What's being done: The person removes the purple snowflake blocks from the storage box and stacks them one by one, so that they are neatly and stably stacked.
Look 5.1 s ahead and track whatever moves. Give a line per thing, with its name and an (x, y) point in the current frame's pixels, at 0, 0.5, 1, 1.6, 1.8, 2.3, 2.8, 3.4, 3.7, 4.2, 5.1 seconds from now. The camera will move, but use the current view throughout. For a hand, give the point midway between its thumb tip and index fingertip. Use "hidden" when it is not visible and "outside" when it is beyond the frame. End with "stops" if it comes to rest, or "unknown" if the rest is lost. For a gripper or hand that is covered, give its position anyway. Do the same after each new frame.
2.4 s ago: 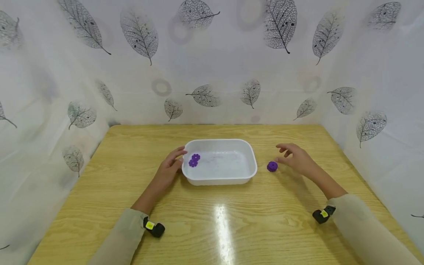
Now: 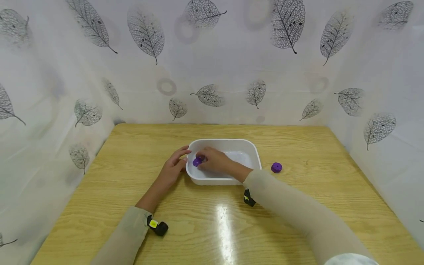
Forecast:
purple snowflake block: (197, 163) (197, 163) (197, 163) (199, 157) (204, 155) (236, 150) (267, 150) (279, 162) (279, 164) stops
right hand: (196, 163) (196, 164) (196, 164) (198, 159) (203, 156) (234, 151) (266, 151) (280, 162) (279, 164) (278, 166) (281, 153)

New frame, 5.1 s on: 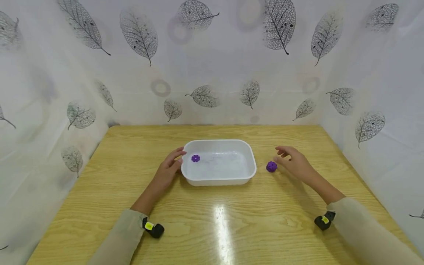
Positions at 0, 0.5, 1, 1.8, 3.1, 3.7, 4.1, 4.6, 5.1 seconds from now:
purple snowflake block: (195, 158) (195, 158) (195, 158) (195, 158) (196, 161) (195, 162) (195, 160) (200, 153) (228, 146)
right hand: (275, 153) (245, 143) (211, 148) (193, 157) (195, 162) (194, 163) (193, 161) (198, 154) (226, 147)

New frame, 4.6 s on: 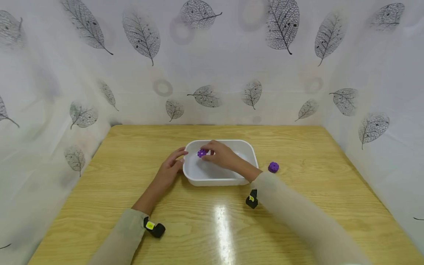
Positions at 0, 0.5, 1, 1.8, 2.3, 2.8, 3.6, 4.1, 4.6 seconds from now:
purple snowflake block: (202, 153) (230, 146) (258, 147) (277, 160) (276, 163) stops
right hand: (200, 154) (228, 147) (257, 148) (276, 160) (276, 163) (275, 164) (279, 161) (278, 155) (276, 151)

